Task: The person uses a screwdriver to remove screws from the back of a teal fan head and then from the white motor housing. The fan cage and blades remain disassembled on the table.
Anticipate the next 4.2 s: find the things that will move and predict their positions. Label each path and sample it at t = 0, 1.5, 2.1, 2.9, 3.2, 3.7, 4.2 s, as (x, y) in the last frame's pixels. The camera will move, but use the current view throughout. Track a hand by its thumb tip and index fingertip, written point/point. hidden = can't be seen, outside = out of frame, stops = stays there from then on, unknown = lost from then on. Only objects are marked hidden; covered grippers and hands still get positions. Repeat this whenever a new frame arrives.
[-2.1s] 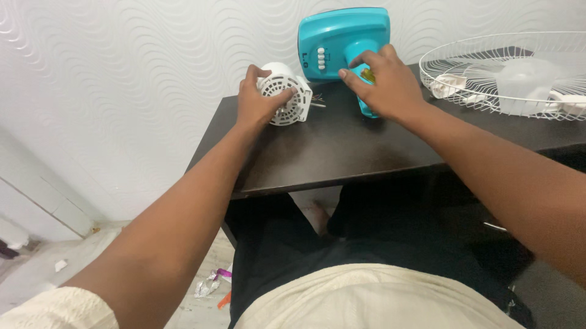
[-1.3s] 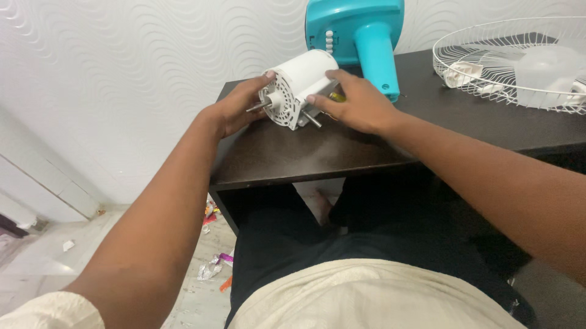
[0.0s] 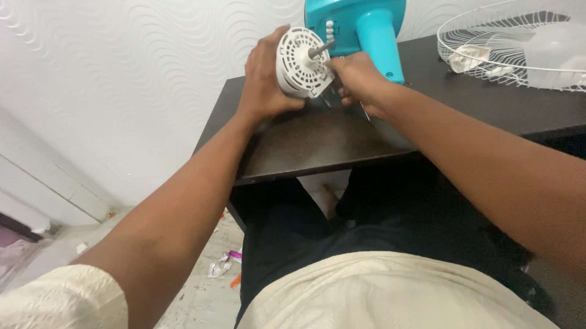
yellow-handled screwdriver: (360, 104) (346, 42) (337, 46) (338, 47) (336, 55) hidden hidden
right hand: (330, 62)/(330, 75) (337, 38)/(340, 32) (338, 35)/(349, 39) (343, 35)/(349, 38) (339, 59)/(349, 54) (336, 66)/(342, 59) (341, 68)/(337, 61)

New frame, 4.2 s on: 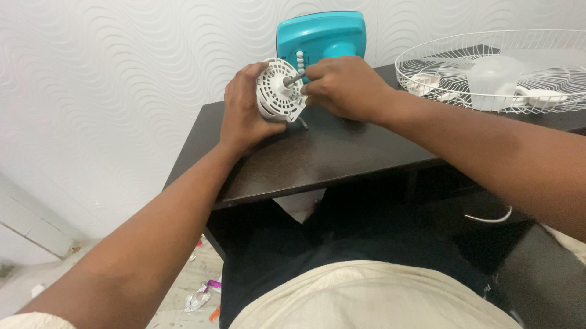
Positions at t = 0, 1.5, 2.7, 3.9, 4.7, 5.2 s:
right hand: (309, 99)/(305, 93) (310, 99)/(310, 84) (308, 94)/(321, 91) (310, 93)/(321, 89) (309, 99)/(313, 87) (314, 99)/(310, 86)

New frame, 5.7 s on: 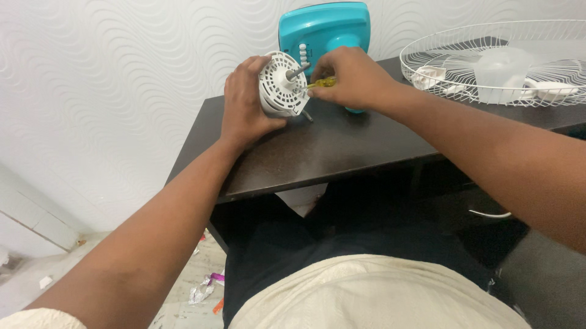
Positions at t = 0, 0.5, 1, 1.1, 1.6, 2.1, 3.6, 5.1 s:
yellow-handled screwdriver: (322, 83) (324, 83) (324, 86) (326, 83) (320, 97) (318, 85) (316, 91) (320, 88)
right hand: (310, 93)/(316, 78) (310, 92)/(317, 80) (318, 98)/(318, 83) (310, 90)/(318, 85) (319, 106)/(317, 94) (291, 97)/(299, 91) (298, 96)/(300, 92) (302, 88)/(307, 88)

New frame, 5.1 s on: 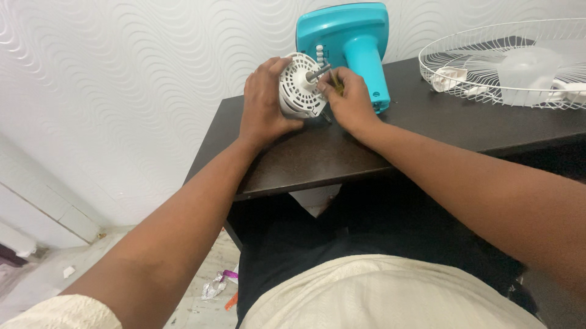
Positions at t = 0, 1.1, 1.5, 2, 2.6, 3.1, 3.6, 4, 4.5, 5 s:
white fan motor housing: (300, 86) (303, 82) (303, 81) (303, 82) (304, 81) (300, 88) (294, 92) (286, 90) stops
yellow-handled screwdriver: (337, 85) (425, 47) (416, 67) (413, 72) (403, 41) (338, 99) (340, 104) (332, 106) (332, 115) (327, 108)
right hand: (319, 85)/(323, 85) (417, 66)/(415, 61) (424, 81)/(418, 80) (428, 86)/(420, 87) (391, 60)/(401, 54) (320, 109)/(331, 89) (340, 112)/(334, 85) (329, 114)/(321, 99) (319, 116)/(322, 107) (326, 100)/(328, 102)

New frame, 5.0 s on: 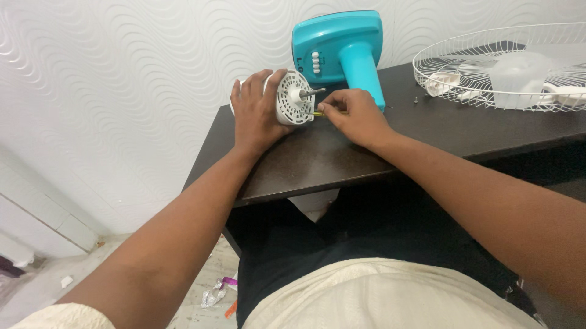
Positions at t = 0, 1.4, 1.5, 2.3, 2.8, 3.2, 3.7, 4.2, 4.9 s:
right hand: (320, 106)/(322, 108) (313, 122)/(313, 115) (313, 123)/(312, 117) (310, 121)/(325, 122) (313, 128)/(315, 118) (319, 125)/(313, 117) (315, 128)/(313, 119) (317, 126)/(315, 118) (312, 125)/(315, 118)

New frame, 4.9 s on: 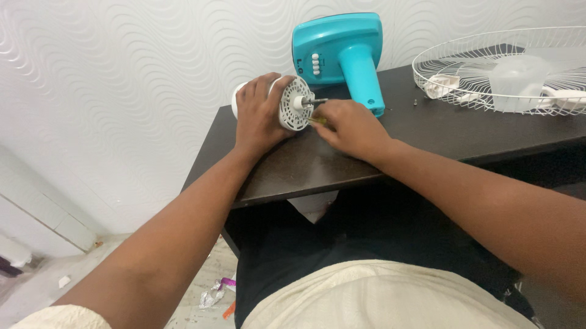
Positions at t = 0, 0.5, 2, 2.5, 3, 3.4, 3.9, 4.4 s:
left hand: (302, 126)/(290, 78) (302, 125)/(290, 78) (302, 124)/(291, 77) (301, 125)/(291, 77) (302, 125)/(291, 77) (297, 128)/(292, 77) (294, 121)/(284, 77) (286, 111)/(238, 82)
right hand: (312, 125)/(316, 118) (319, 126)/(315, 116) (314, 121)/(319, 116) (317, 125)/(317, 115) (315, 124)/(318, 115) (316, 126)/(316, 116) (313, 122)/(322, 123) (322, 118)/(329, 116)

